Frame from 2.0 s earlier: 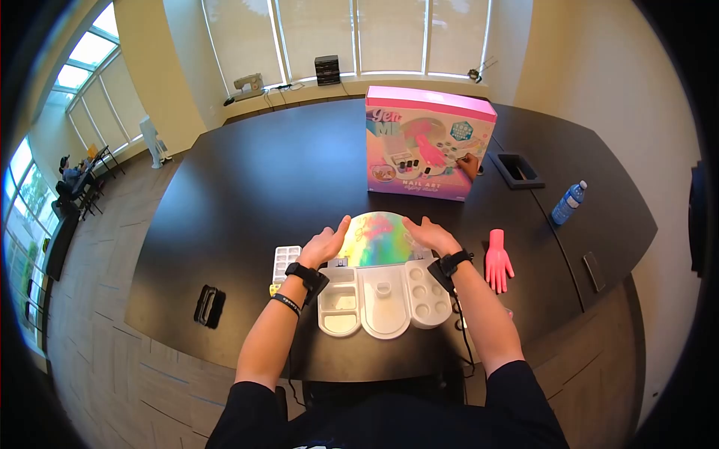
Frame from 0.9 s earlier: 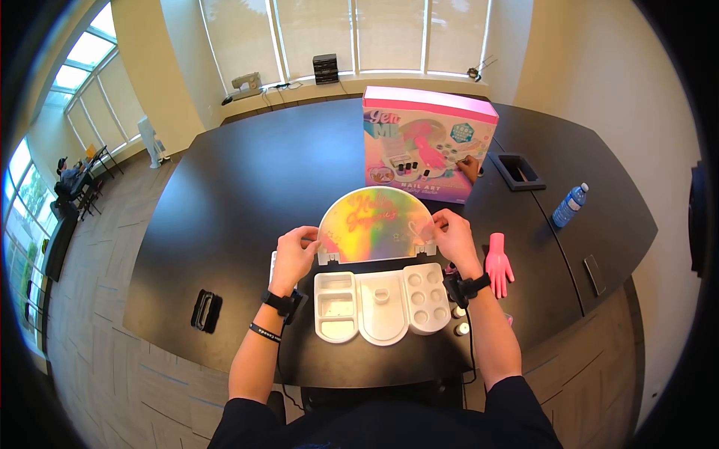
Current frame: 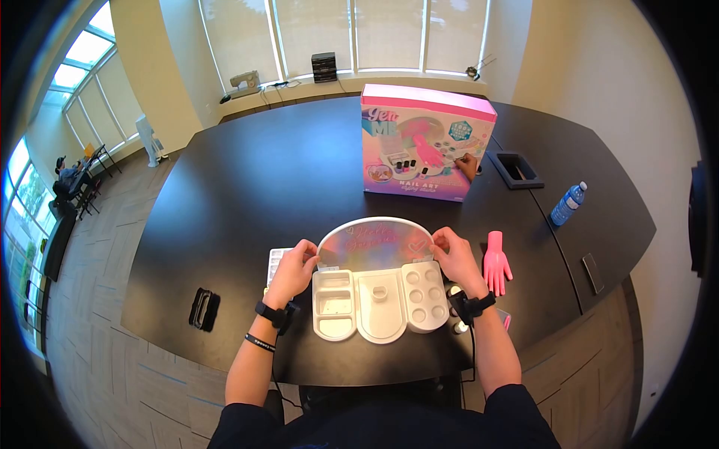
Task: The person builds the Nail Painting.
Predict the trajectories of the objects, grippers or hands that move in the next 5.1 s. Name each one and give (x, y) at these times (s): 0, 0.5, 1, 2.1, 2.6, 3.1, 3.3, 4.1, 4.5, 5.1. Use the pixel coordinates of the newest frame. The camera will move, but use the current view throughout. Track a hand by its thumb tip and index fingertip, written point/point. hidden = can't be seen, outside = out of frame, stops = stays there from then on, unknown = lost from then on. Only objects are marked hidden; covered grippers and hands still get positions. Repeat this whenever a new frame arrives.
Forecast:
pink practice hand: (495, 263) (495, 263) (495, 263) (495, 263) (495, 263) (495, 263) (495, 263) (495, 258) (495, 255) (461, 240)
left hand: (318, 254)/(314, 251) (322, 262)/(318, 256) (323, 268)/(324, 259) (324, 267)/(327, 260) (325, 267)/(327, 262) (324, 269)/(320, 249) (321, 271)/(317, 249) (334, 303)/(335, 290) (335, 305)/(337, 291) (357, 307)/(357, 283)
right hand: (429, 245)/(432, 238) (430, 252)/(431, 246) (430, 257)/(434, 254) (430, 260)/(431, 253) (429, 260)/(430, 252) (455, 242)/(461, 226) (482, 237)/(489, 228) (481, 272)/(502, 245) (482, 269)/(504, 244) (451, 268)/(481, 227)

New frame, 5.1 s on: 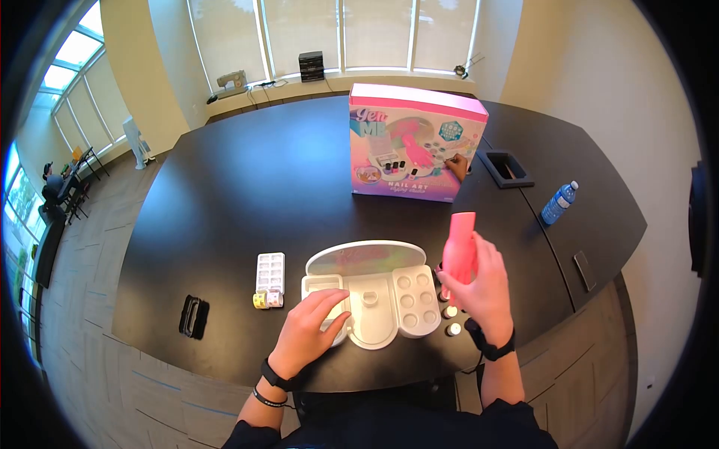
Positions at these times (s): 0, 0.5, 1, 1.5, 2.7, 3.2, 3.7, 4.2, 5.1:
pink practice hand: (458, 254) (392, 280) (385, 288) (374, 297) (371, 299) (371, 300) (371, 301) (371, 298) (372, 294)
left hand: (348, 314)/(347, 291) (383, 328)/(381, 284) (375, 335)/(373, 291) (364, 333)/(364, 296) (361, 333)/(359, 298) (359, 332)/(358, 298) (358, 331)/(358, 296) (359, 334)/(358, 296) (331, 308)/(319, 272)
right hand: (443, 273)/(474, 230) (379, 305)/(404, 257) (371, 313)/(395, 266) (373, 313)/(386, 278) (374, 311)/(380, 285) (372, 311)/(378, 285) (372, 309)/(378, 285) (373, 308)/(378, 284) (381, 304)/(388, 275)

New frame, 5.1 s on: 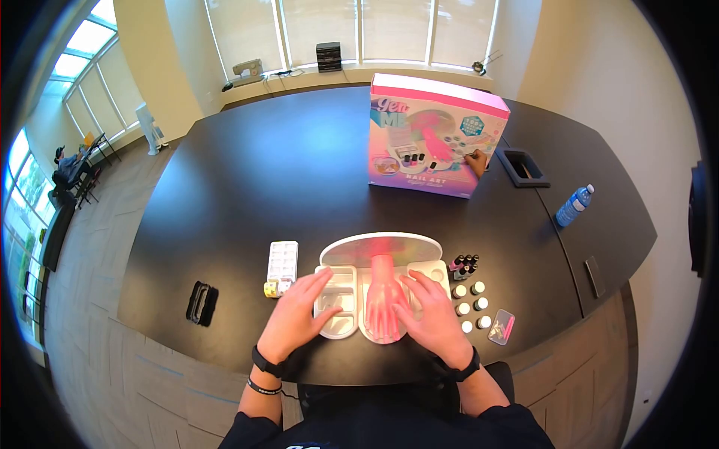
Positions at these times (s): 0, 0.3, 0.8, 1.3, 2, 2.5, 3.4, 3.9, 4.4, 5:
white tray of artificial nails: (282, 263) (282, 263) (288, 257) (290, 254) (287, 234) (324, 253) (340, 258) (340, 257) (336, 252) (336, 252)
left hand: (341, 307)/(330, 269) (293, 272)/(281, 245) (296, 267)/(278, 244) (298, 263)/(280, 235) (296, 250)/(273, 206) (338, 264)/(306, 228) (350, 266)/(324, 237) (347, 269)/(326, 235) (335, 272)/(307, 233) (275, 288)/(270, 252)
right hand: (394, 305)/(402, 275) (420, 296)/(429, 269) (468, 278)/(476, 259) (474, 281)/(480, 261) (470, 283)/(476, 265) (470, 284)/(477, 265) (468, 285)/(475, 271) (465, 283)/(471, 269) unknown

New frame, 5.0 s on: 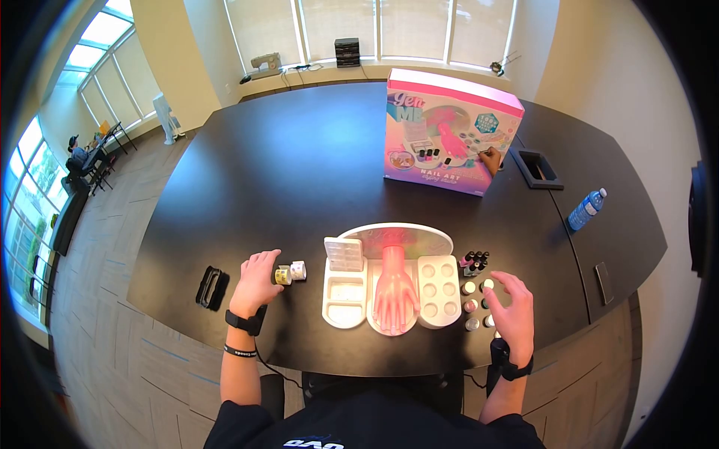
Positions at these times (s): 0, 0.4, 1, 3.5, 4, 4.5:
yellow sticker roll: (282, 275) (282, 275) (288, 265) (339, 282) stops
white patterned sticker roll: (298, 271) (298, 271) (298, 271) (298, 271) (298, 271) (304, 254)
left hand: (278, 286)/(275, 249) (282, 286)/(285, 257) (289, 273)/(291, 257) (333, 283)/(340, 270) (297, 264)/(301, 244) (299, 260)/(301, 244)

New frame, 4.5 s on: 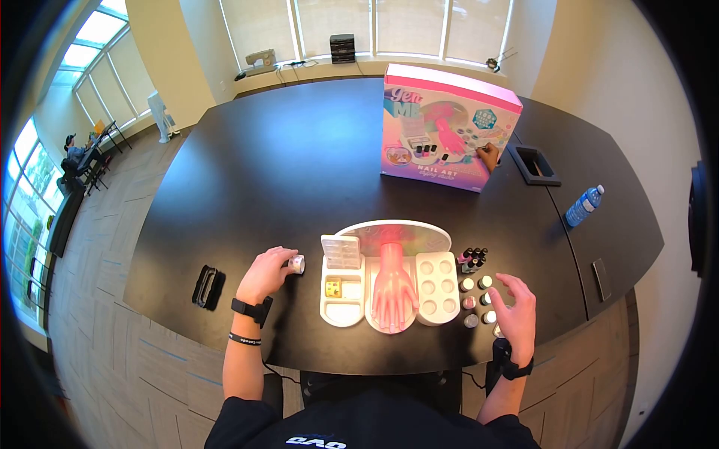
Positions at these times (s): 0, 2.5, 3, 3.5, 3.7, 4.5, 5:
white patterned sticker roll: (295, 264) (355, 285) stops
left hand: (291, 267)/(294, 249) (352, 285)/(356, 277) (355, 289)/(357, 279) (355, 289)/(358, 276) (354, 289)/(358, 275) (357, 299)/(359, 284) (352, 300)/(353, 282)

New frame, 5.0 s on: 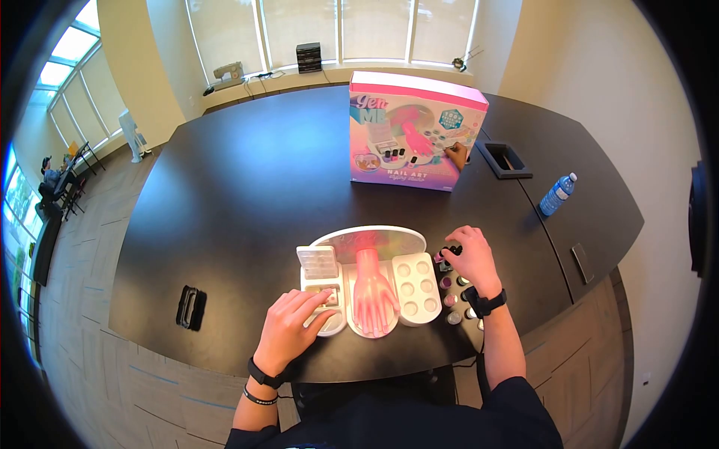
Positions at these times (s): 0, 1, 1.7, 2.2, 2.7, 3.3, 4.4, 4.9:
light pink nail polish bottle with black cap: (439, 257) (434, 259) (376, 298) (347, 298) (317, 299) (309, 304) (307, 319) (308, 320)
magenta nail polish bottle with black cap: (444, 266) (444, 266) (444, 266) (444, 266) (444, 266) (447, 260) (444, 249) (404, 275)
left hand: (330, 309)/(329, 291) (354, 307)/(353, 290) (374, 310)/(374, 286) (351, 306)/(350, 283) (319, 305)/(318, 287) (306, 305)/(307, 291) (312, 322)/(310, 310) (311, 322)/(310, 311)
right hand: (444, 250)/(448, 240) (436, 259)/(445, 252) (374, 302)/(380, 287) (431, 255)/(434, 244) (460, 249)/(456, 243) (455, 251)/(452, 246) (456, 242)/(455, 229) (424, 267)/(423, 254)

